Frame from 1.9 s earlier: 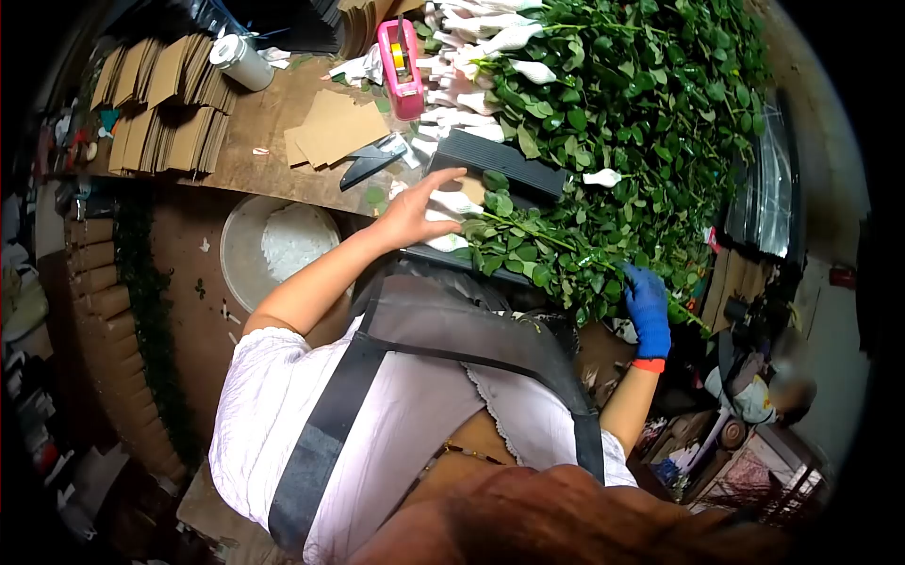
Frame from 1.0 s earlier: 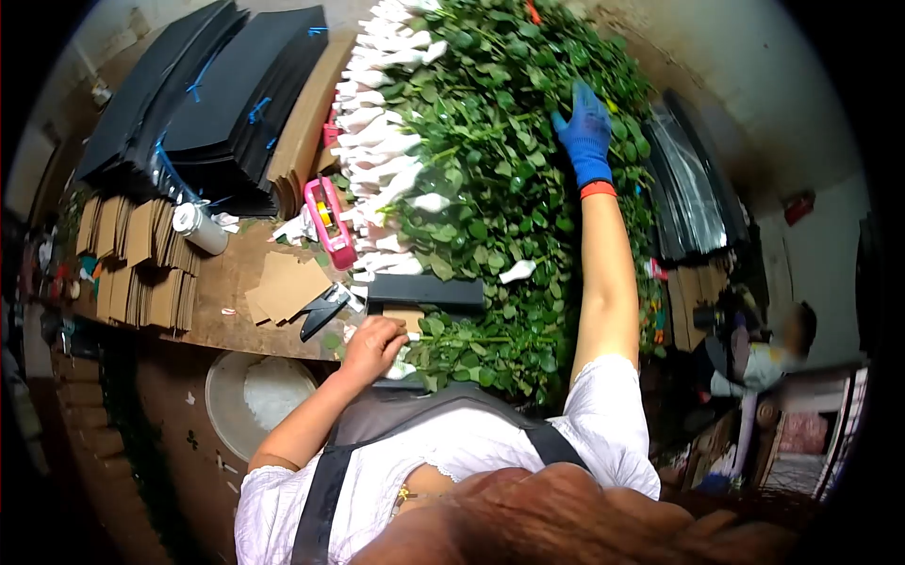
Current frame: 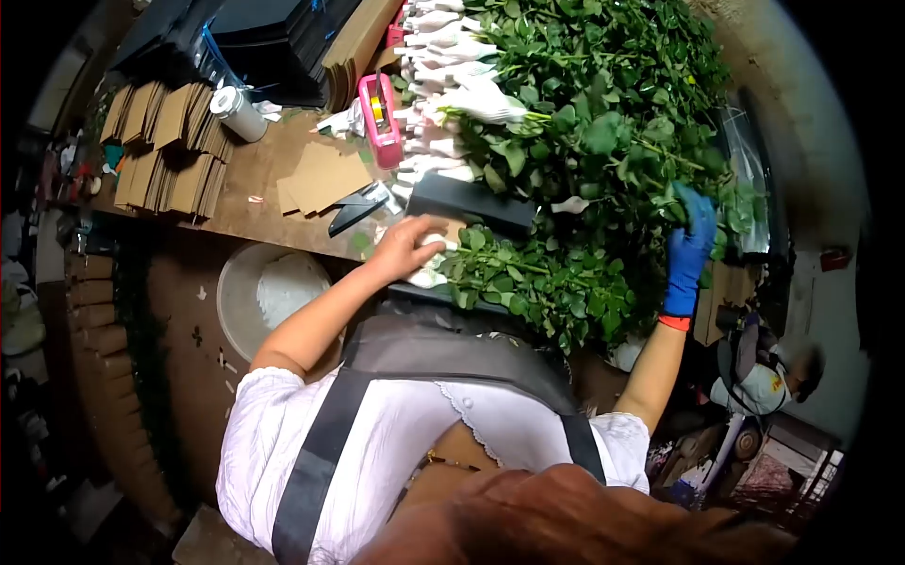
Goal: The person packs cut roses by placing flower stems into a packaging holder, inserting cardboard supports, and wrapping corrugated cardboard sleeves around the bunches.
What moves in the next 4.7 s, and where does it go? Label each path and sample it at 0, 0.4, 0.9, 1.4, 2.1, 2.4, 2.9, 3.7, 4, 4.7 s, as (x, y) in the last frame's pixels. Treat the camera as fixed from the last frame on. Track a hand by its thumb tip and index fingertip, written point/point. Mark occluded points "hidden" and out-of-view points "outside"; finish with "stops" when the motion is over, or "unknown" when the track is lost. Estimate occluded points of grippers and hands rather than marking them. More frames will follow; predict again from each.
bunch of pink roses: (530, 278) (508, 295) (508, 295) (508, 295) (550, 281) (550, 271) (550, 270) (544, 273) stops
handful of roses with white bud nets: (594, 141) (535, 245) (535, 261) (536, 251) (488, 236) (477, 224) (477, 227) (469, 228) stops
left hand: (440, 248)/(441, 226) (439, 247)/(427, 209) (427, 251)/(443, 222) (429, 248)/(451, 220) (442, 245)/(432, 215) (439, 223)/(422, 219) (368, 207)/(366, 221) (399, 220)/(400, 233) (381, 231)/(375, 236) (418, 255)/(404, 254)
right hand: (687, 224)/(682, 192) (611, 282)/(605, 258) (601, 289)/(595, 265) (585, 258)/(585, 240) (468, 244)/(476, 226) (464, 230)/(475, 226) (464, 232)/(474, 225) (462, 236)/(472, 224) (461, 247)/(471, 226) (457, 263)/(471, 222)

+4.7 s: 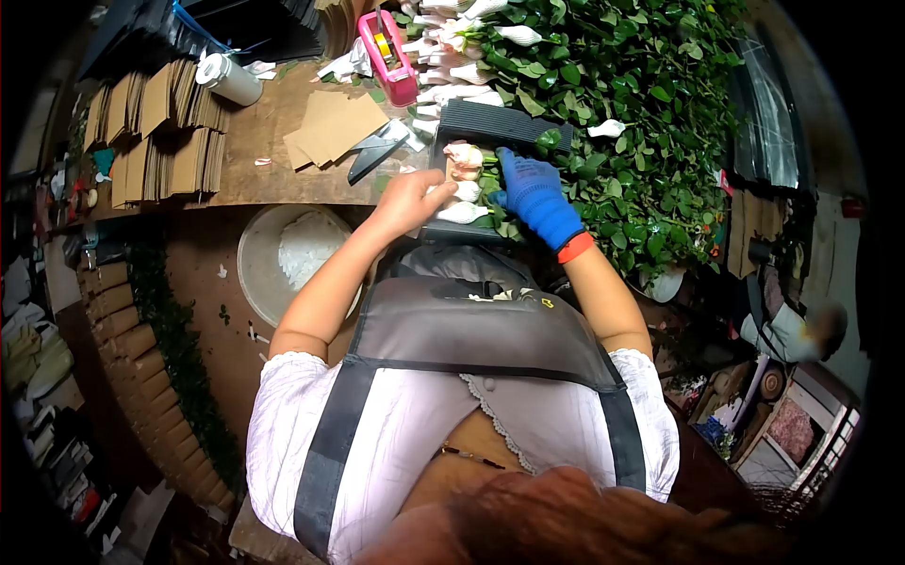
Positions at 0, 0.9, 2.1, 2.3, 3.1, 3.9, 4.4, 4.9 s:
bunch of pink roses: (587, 201) (575, 194) (563, 194) (567, 192) (558, 180) (561, 190) stops
left hand: (454, 191)/(437, 191) (449, 208)/(441, 210) (450, 202)/(446, 152) (452, 180)/(440, 155) (466, 223)/(454, 209) (454, 219)/(451, 206) (458, 217)/(450, 213) (444, 208)/(440, 208)
right hand: (495, 196)/(505, 151) (500, 212)/(501, 212) (487, 217)/(490, 213) (484, 218)/(491, 214) (482, 219)/(485, 205) (492, 220)/(491, 203) stops

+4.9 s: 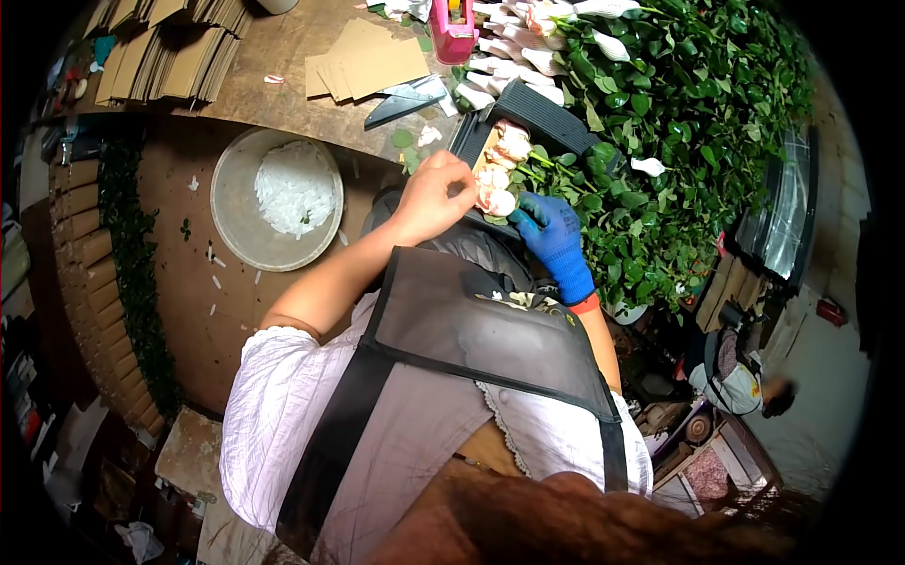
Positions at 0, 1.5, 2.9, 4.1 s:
bunch of pink roses: (594, 212) (609, 221) (603, 220) (612, 226)
left hand: (471, 192)/(466, 190) (486, 210)/(489, 135) (503, 171)/(495, 133) (359, 82)/(363, 46)
right hand: (513, 217)/(519, 198) (518, 205)/(528, 193) (523, 165)/(531, 159) (540, 187)/(548, 159)

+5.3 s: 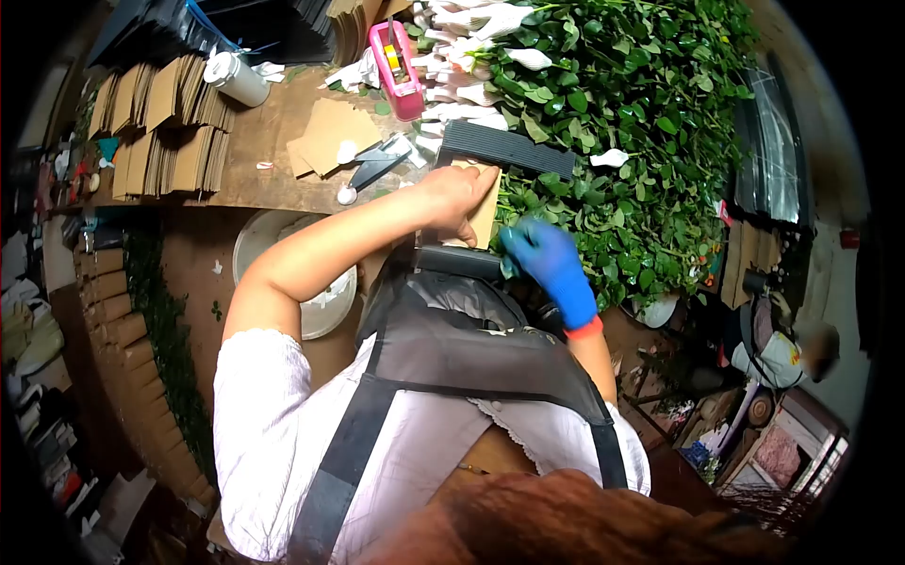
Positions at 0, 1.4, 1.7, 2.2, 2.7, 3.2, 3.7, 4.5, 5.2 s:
black corrugated sleeve: (502, 153) (491, 206) (484, 202) (471, 202) stops
bunch of pink roses: (580, 226) (633, 225) (622, 238) (606, 234) (606, 241) (605, 242) (604, 238) stops
brown cardboard insert: (479, 203) (471, 172) hidden hidden hidden hidden hidden hidden hidden
black stapler: (379, 161) (379, 161) (379, 161) (379, 161) (388, 162) (411, 195) (425, 210) (418, 195) (406, 140)
left hand: (469, 238)/(494, 168) (453, 237)/(473, 208) (461, 238)/(475, 209) (398, 196)/(393, 172) (381, 193)/(366, 166) (391, 226)/(394, 197) (401, 236)/(399, 215) (383, 221)/(380, 218) (389, 158)/(394, 151)
right hand: (504, 236)/(510, 244) (507, 162)/(513, 134) (506, 209)/(496, 191) (511, 229)/(489, 200) stops

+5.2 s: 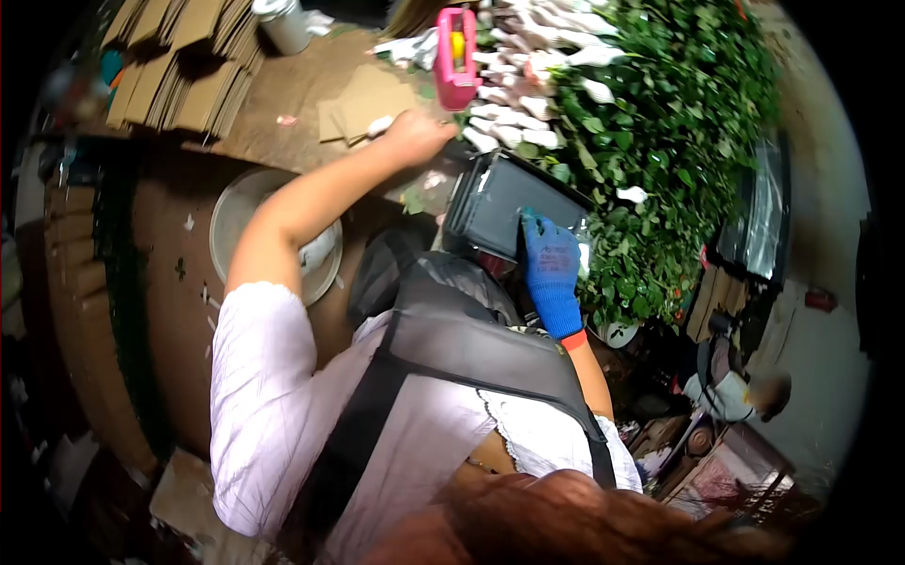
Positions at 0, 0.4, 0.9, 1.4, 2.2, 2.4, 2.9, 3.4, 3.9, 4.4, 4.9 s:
black corrugated sleeve: (509, 209) (547, 221) (546, 228) (540, 230) (539, 231) (541, 230) (529, 218) stops
bunch of pink roses: (622, 261) (645, 275) (658, 290) (644, 277) (648, 282) (647, 279) (635, 274) (637, 263) stops
black stapler: (450, 130) (479, 229) (587, 250) (563, 268) (603, 277) (591, 275) (453, 165) (438, 161) stops
left hand: (431, 144)/(437, 138) (498, 256)/(489, 198) (530, 256)/(572, 206) (530, 256)/(559, 220) (531, 257)/(560, 219) (532, 257)/(563, 220) (468, 176)/(463, 169) (459, 77)/(442, 80) (464, 93)/(451, 101) (508, 209)/(480, 207) (469, 70)/(458, 80)
right hand: (536, 241)/(532, 214) (467, 281)/(517, 202) (567, 259)/(584, 246) (561, 298)/(583, 273) (587, 291)/(602, 275) (577, 295)/(596, 268) (557, 244)/(587, 221) (566, 253)/(582, 227) (578, 262)/(589, 238) (577, 254)/(587, 230) (552, 232)/(549, 218)

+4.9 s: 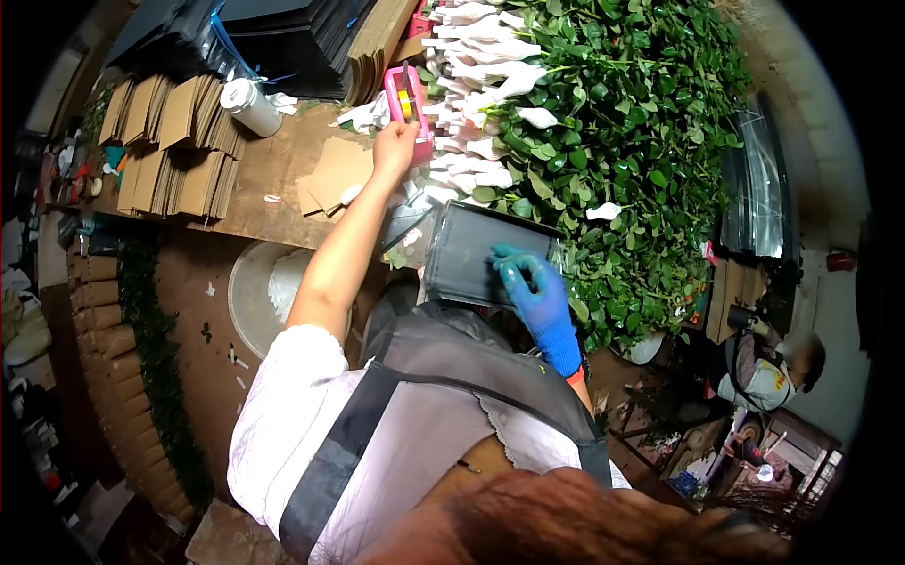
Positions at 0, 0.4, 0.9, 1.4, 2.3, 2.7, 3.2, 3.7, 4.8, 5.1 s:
black corrugated sleeve: (488, 254) (483, 264) (483, 264) (492, 262) (464, 251) (530, 272) (517, 256) (590, 359) (553, 535) (552, 519)
bunch of pink roses: (611, 285) (607, 284) (607, 284) (602, 295) (587, 291) (630, 314) (626, 311) (590, 359) (553, 534) (552, 518)
left hand: (420, 126)/(414, 137) (426, 233)/(446, 239) (446, 235)/(462, 239) (426, 159)/(428, 166) (569, 224)/(576, 215) (516, 235)/(534, 220) (358, 234)/(356, 224) (543, 378)/(581, 310) (541, 535)/(575, 525) (543, 522)/(576, 511)
right hand: (504, 272)/(502, 259) (456, 226)/(447, 225) (463, 216)/(465, 216) (444, 238)/(446, 242) (505, 302)/(508, 296) (541, 341)/(532, 329) (419, 301)/(440, 286) (617, 396)/(629, 386) (547, 546)/(564, 540) (550, 530)/(564, 524)

